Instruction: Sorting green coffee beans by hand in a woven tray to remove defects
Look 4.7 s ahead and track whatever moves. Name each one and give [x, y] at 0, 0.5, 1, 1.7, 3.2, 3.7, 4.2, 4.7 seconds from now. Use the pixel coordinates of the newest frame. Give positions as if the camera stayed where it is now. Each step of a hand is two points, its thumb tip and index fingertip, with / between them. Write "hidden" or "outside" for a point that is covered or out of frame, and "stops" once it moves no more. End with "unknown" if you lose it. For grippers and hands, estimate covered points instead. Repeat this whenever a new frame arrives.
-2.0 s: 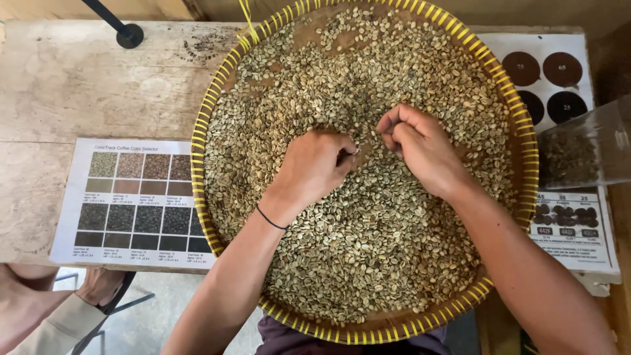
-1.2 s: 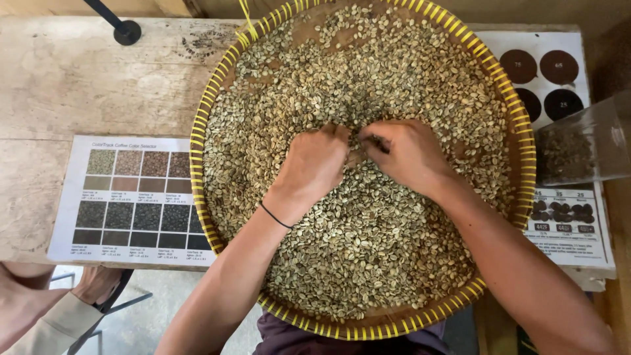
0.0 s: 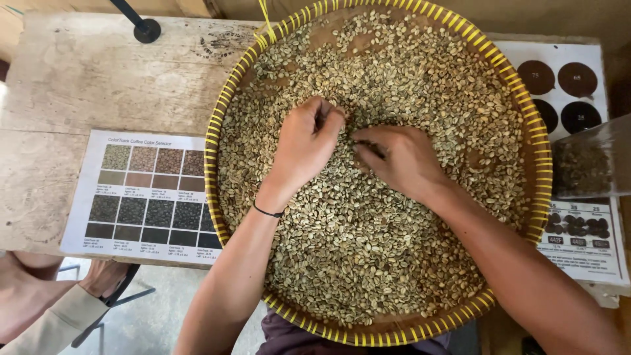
left hand: [337, 118]/[342, 128] [344, 126]/[347, 127] [349, 152]/[349, 150] [346, 133]/[353, 129] [343, 160]/[346, 161] [336, 113]/[336, 122] [341, 129]/[356, 129] [356, 116]/[376, 131]
right hand: [362, 147]/[352, 137] [407, 125]/[402, 124] [373, 135]/[364, 120] [395, 130]/[382, 126] [389, 146]/[374, 150] [360, 169]/[355, 165] [371, 170]/[361, 167] [383, 142]/[375, 142]

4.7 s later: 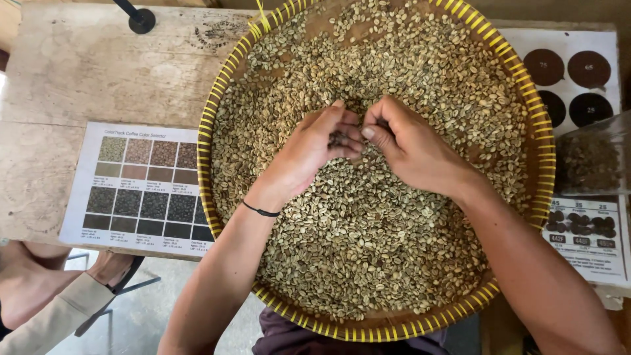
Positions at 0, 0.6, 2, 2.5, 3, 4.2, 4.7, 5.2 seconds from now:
handful of dark defective coffee beans: [336, 139] [328, 142] [378, 216] [367, 177] hidden [326, 140] hidden hidden
left hand: [348, 109]/[370, 125] [335, 107]/[347, 123] [386, 227]/[389, 221] [380, 160]/[392, 170] [321, 98]/[310, 136] [344, 136]/[339, 143] [331, 142]/[339, 142] [331, 149]/[335, 145]
right hand: [377, 136]/[369, 136] [390, 127]/[378, 137] [409, 198]/[409, 191] [401, 187]/[394, 182] [364, 209]/[353, 197] [416, 142]/[403, 131] [383, 171]/[381, 161] [393, 153]/[385, 147]

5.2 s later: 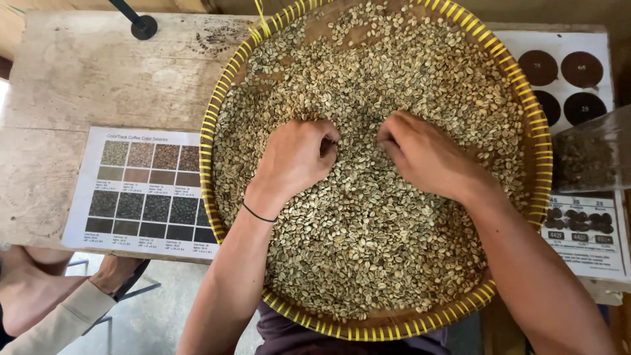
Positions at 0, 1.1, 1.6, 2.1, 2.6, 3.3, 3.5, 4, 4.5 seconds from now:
handful of dark defective coffee beans: hidden [325, 133] [338, 141] [352, 149] [357, 172] [355, 161] [355, 158] hidden hidden
left hand: [330, 148]/[335, 144] [330, 108]/[339, 112] [343, 130]/[354, 133] [362, 156]/[372, 154] [371, 176]/[374, 171] [365, 141]/[369, 145] [361, 115]/[386, 143] [344, 112]/[353, 139] [362, 125]/[372, 153]
right hand: [391, 151]/[384, 146] [399, 132]/[379, 133] [405, 179]/[394, 171] [403, 172]/[397, 165] [393, 151]/[394, 145] [397, 155]/[388, 150] [379, 156]/[376, 152] [402, 164]/[393, 153] [401, 158]/[395, 154]

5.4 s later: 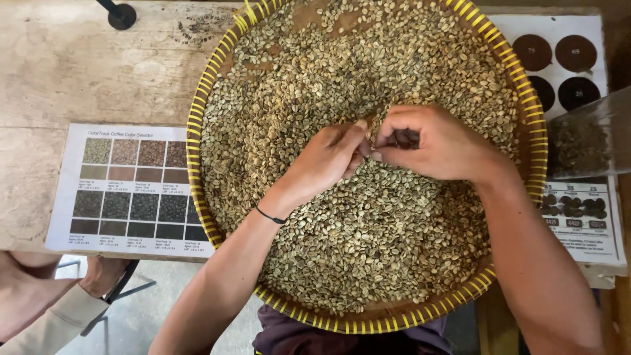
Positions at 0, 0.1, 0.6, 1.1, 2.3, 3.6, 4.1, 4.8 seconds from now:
handful of dark defective coffee beans: hidden [353, 165] hidden hidden [343, 167] hidden hidden [330, 129]
left hand: [358, 128]/[367, 156] [364, 118]/[378, 157] [317, 88]/[332, 128] [300, 85]/[321, 120] [354, 178]/[355, 172] [342, 174]/[346, 167] [342, 174]/[342, 175] [338, 104]/[332, 115]
right hand: [383, 159]/[378, 152] [374, 162]/[363, 154] [380, 149]/[368, 142] [354, 156]/[324, 114] [387, 128]/[377, 127] [373, 163]/[369, 159] [375, 172]/[378, 160] [390, 151]/[380, 150]

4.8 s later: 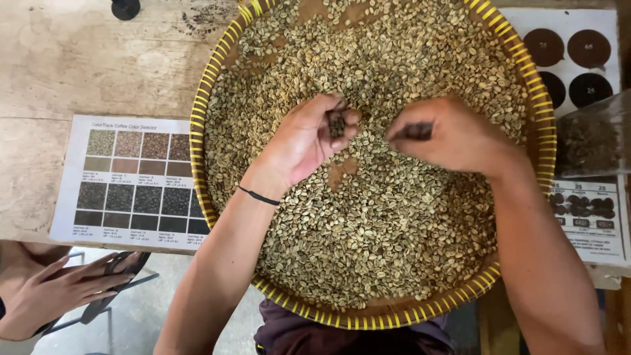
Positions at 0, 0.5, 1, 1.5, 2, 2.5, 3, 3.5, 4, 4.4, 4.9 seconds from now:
handful of dark defective coffee beans: [336, 124] [335, 136] [332, 136] [346, 145] [347, 159] [360, 182] [355, 170] hidden hidden hidden hidden
left hand: [344, 99]/[338, 110] [344, 119]/[356, 117] [344, 115]/[359, 117] [378, 150]/[371, 161] [360, 171]/[359, 165] [367, 203]/[374, 193] [366, 188]/[370, 179] [348, 198]/[358, 190] [371, 176]/[360, 182] [373, 128]/[371, 143] [396, 118]/[409, 121]
right hand: [396, 148]/[387, 147] [384, 167]/[377, 157] [390, 157]/[385, 161] [389, 162]/[384, 156] [397, 175]/[391, 170] [399, 178]/[381, 165] [401, 192]/[392, 184] [392, 170]/[378, 166] [386, 161]/[378, 162] [353, 170]/[352, 168] [396, 106]/[355, 108]

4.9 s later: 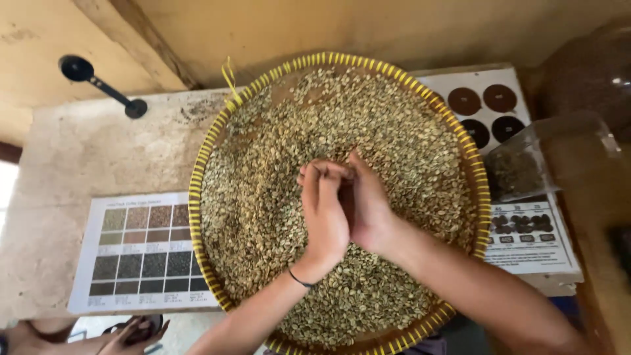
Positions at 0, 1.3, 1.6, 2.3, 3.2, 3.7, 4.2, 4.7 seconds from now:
left hand: [340, 174]/[350, 175] [353, 239]/[354, 201] [318, 212]/[308, 169] [292, 193]/[278, 161] [319, 189]/[334, 186] [313, 162]/[329, 150] [272, 129]/[282, 122] [284, 157]/[293, 150]
right hand: [341, 164]/[314, 169] [554, 143]/[542, 129] [533, 137]/[507, 118] [300, 207]/[293, 172] [376, 176]/[367, 170] [359, 163]/[354, 157] [307, 155]/[288, 145] [350, 218]/[331, 207]

